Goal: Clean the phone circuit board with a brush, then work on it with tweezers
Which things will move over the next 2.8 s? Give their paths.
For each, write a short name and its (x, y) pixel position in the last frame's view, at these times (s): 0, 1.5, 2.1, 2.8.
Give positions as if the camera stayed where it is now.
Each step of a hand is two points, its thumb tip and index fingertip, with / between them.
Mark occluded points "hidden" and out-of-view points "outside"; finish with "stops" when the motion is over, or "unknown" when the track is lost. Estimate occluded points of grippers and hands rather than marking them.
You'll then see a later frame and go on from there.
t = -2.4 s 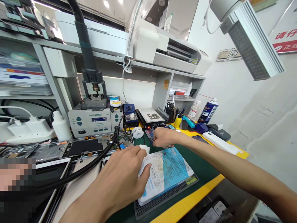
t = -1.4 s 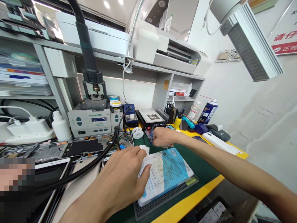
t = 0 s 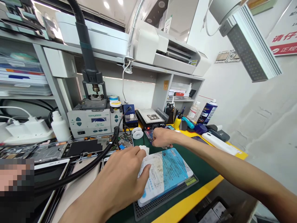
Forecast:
right hand: (158, 146)/(160, 147) (171, 131)/(172, 136) (173, 130)/(176, 137) (173, 129)/(176, 135)

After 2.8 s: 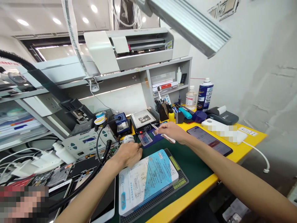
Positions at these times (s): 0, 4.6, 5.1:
metal tweezers: (162, 133) (156, 122) (141, 125)
right hand: (156, 131)/(161, 137) (161, 128)/(160, 124) (144, 126)/(142, 124)

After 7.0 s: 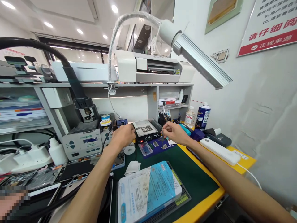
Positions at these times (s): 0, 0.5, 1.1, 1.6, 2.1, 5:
thin metal-handled tool: (164, 129) (165, 132) (167, 124) (173, 130) (174, 131) hidden
right hand: (162, 130)/(164, 132) (164, 139)/(166, 139) (167, 132)/(169, 135) (169, 134)/(169, 133) (173, 133)/(175, 133) (205, 170)/(207, 158)

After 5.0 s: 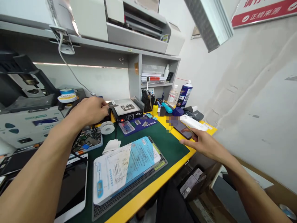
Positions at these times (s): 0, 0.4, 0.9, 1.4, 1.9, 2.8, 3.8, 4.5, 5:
metal tweezers: (111, 106) (112, 107) hidden hidden hidden (104, 94) (109, 98) stops
thin metal-handled tool: hidden hidden hidden (104, 143) (114, 131) (150, 112) (147, 102) (146, 104) (138, 108)
left hand: (107, 110)/(107, 110) (107, 111)/(108, 112) (106, 109)/(107, 111) (110, 107)/(104, 110) (111, 107)/(106, 110) (111, 97)/(112, 99) (112, 96)/(111, 98) (114, 96)/(113, 99) (114, 95)/(113, 98)
right hand: (181, 140)/(183, 131) (143, 180)/(125, 138) (133, 189)/(116, 147) (110, 149)/(107, 148) (112, 137)/(119, 135) (144, 116)/(149, 122) (140, 102)/(140, 102) (140, 104)/(140, 104) (133, 108)/(132, 107)

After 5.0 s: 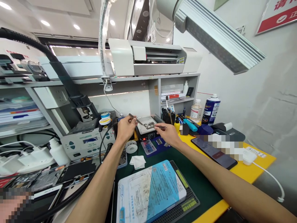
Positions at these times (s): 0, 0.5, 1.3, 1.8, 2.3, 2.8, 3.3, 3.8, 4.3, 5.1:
thin metal-handled tool: (160, 127) (156, 131) (153, 135) (151, 131) (154, 116) (155, 112) (154, 113) (157, 121) (164, 124) (160, 124)
phone circuit board: (149, 125) (149, 125) (149, 125) (149, 125) (151, 119) (151, 118) (145, 119) (148, 124) stops
right hand: (155, 127)/(153, 126) (154, 132)/(149, 129) (150, 135)/(147, 132) (151, 135)/(147, 133) (153, 117)/(151, 116) (153, 112)/(152, 113) (152, 109)/(152, 111) (159, 116)/(160, 118) (160, 123)/(160, 125) (157, 124)/(156, 125)

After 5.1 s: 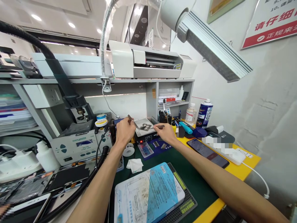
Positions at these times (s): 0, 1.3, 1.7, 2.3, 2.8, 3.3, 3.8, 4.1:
metal tweezers: (132, 121) (133, 121) (135, 121) (136, 121) (135, 121) (136, 119) (131, 129) (121, 143)
thin metal-handled tool: (158, 126) (161, 123) (161, 124) (162, 124) (162, 124) (164, 123) (163, 121) (161, 126)
left hand: (136, 119)/(134, 120) (137, 119)/(135, 121) (138, 119)/(136, 121) (139, 120)/(137, 121) (139, 119)/(136, 121) (137, 118)/(137, 117) (134, 130)/(133, 130) (122, 143)/(121, 143)
right hand: (154, 126)/(153, 128) (157, 124)/(156, 126) (157, 125)/(156, 126) (158, 122)/(158, 125) (160, 122)/(160, 124) (160, 123)/(161, 126) (160, 119)/(162, 122) (159, 122)/(160, 125)

